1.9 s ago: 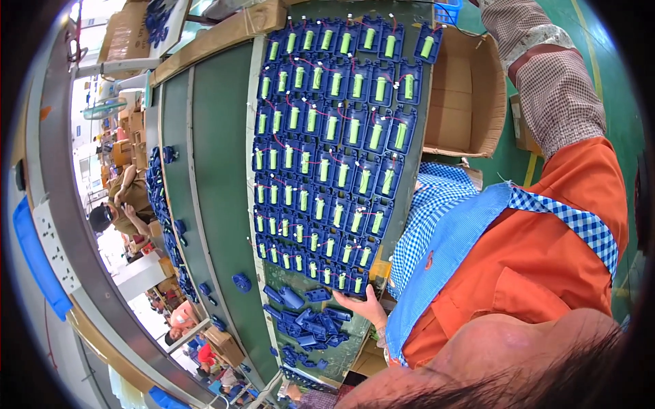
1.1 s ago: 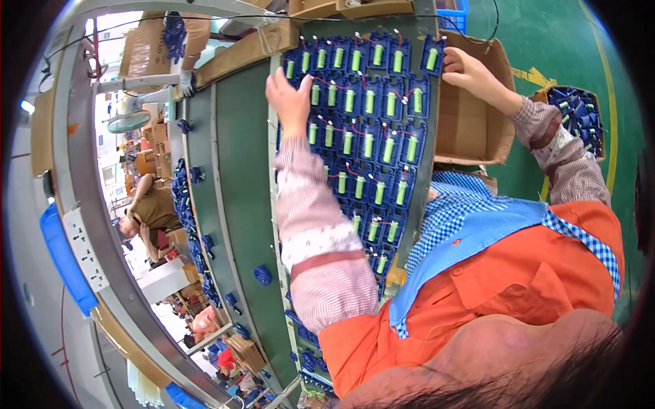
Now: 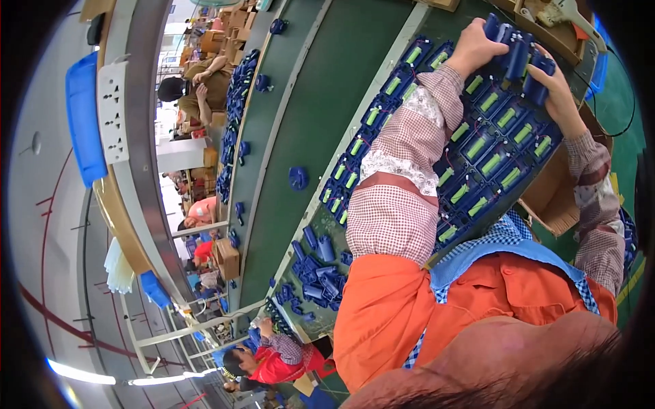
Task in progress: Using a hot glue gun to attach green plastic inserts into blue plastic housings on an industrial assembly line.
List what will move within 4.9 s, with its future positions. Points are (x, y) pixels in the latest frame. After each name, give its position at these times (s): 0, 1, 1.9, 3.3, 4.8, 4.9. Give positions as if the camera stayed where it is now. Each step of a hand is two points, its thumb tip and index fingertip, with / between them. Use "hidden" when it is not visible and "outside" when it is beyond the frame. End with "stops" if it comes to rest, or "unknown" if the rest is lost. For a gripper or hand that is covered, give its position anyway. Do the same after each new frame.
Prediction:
row of blue housings with green inserts: (517, 55) (576, 180) (576, 180) hidden hidden hidden
row of blue housings with green inserts: (491, 103) (491, 103) (533, 94) hidden hidden hidden
row of blue housings with green inserts: (473, 146) (473, 146) (473, 146) (464, 95) (564, 172) (564, 172)
left hand: (505, 50)/(487, 28) (477, 59)/(457, 30) (520, 69)/(502, 60) (434, 59)/(421, 60) (390, 95)/(360, 69) (398, 102)/(367, 76)
right hand: (531, 65)/(529, 45) (573, 175)/(576, 150) (544, 115)/(557, 86) (500, 116)/(498, 99) (544, 218)/(535, 194) (526, 221)/(518, 198)

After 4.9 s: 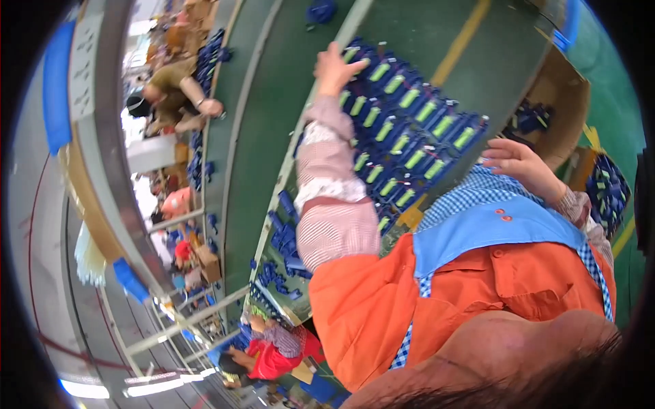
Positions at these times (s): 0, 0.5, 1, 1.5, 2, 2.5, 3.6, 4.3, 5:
row of blue housings with green inserts: (407, 97) (414, 84) (449, 76) (560, 106) (550, 109) (550, 109) hidden hidden hidden
row of blue housings with green inserts: (386, 130) (386, 130) (386, 130) (386, 130) (386, 130) (398, 107) (569, 98) (573, 93) hidden
left hand: (366, 66)/(335, 44) (395, 51)/(380, 47) (440, 52)/(420, 47) (560, 97)/(540, 74) (343, 57)/(311, 41) (363, 78)/(335, 59) (570, 92)/(553, 57) (356, 63)/(342, 46) (293, 124)/(284, 120)
right hand: (500, 163)/(489, 144) (454, 107)/(446, 94) (463, 74)/(459, 65) (573, 109)/(566, 95) (536, 140)/(524, 115) (450, 148)/(440, 137) (583, 107)/(576, 102) (567, 123)/(566, 115) (438, 236)/(413, 236)

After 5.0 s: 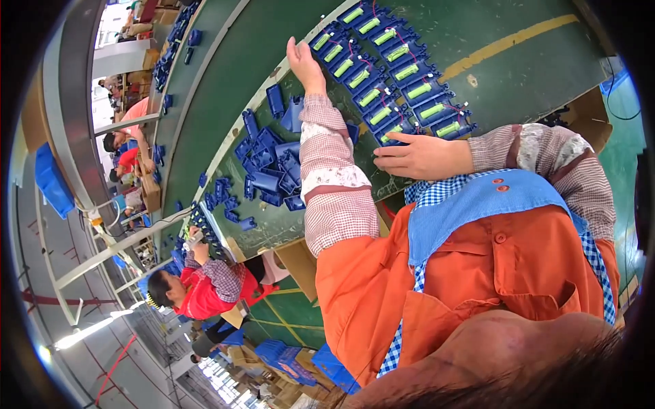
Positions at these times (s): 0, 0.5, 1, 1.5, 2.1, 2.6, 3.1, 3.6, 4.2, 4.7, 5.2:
double row of blue housings with green inserts: (387, 82) (388, 72) (395, 73) (399, 72) (412, 70) (427, 61) (434, 60) (439, 53) (438, 48) (442, 37) (442, 37)
left hand: (305, 43)/(295, 37) (323, 34)/(313, 30) (346, 24)/(335, 19) (353, 25)/(344, 15) (387, 61)/(371, 48) (361, 35)/(343, 30) (383, 12)/(371, 7) (397, 9)/(383, 1) (415, 50)/(400, 35) (383, 112)/(379, 115) (390, 115)/(384, 117)
right hand: (413, 176)/(392, 170) (408, 172)/(383, 155) (406, 156)/(386, 138) (410, 146)/(394, 127) (418, 137)/(401, 118) (438, 126)/(422, 106) (431, 124)/(420, 106) (434, 121)/(423, 105) (415, 102)/(400, 86) (306, 16)/(291, 4) (358, 93)/(341, 82)

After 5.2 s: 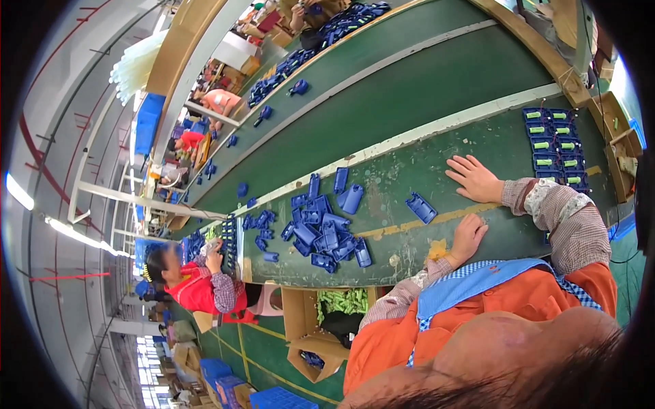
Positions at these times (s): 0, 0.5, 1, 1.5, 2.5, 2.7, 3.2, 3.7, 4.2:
empty blue plastic housing: (421, 209) (421, 209) (417, 204) (415, 205) (416, 204) (415, 203) (420, 203) (437, 201) (432, 209)
small bunch of empty blue housings: (261, 227) (261, 227) (261, 227) (261, 227) (261, 227) (261, 227) (264, 221) (266, 222) (271, 217)
left hand: (485, 228)/(479, 228) (490, 225)/(482, 228) (347, 246)/(334, 240) (305, 251)/(300, 247) (303, 256)/(303, 261) (292, 259)/(293, 265) (253, 213)/(245, 216) (266, 198)/(260, 200) (270, 209)/(264, 212)
right hand: (460, 192)/(448, 173) (449, 65)/(445, 43) (436, 224)/(418, 208) (437, 215)/(424, 208) (440, 213)/(427, 207) (440, 213)/(427, 207) (448, 222)/(435, 215) (456, 213)/(443, 206) (451, 222)/(436, 215)

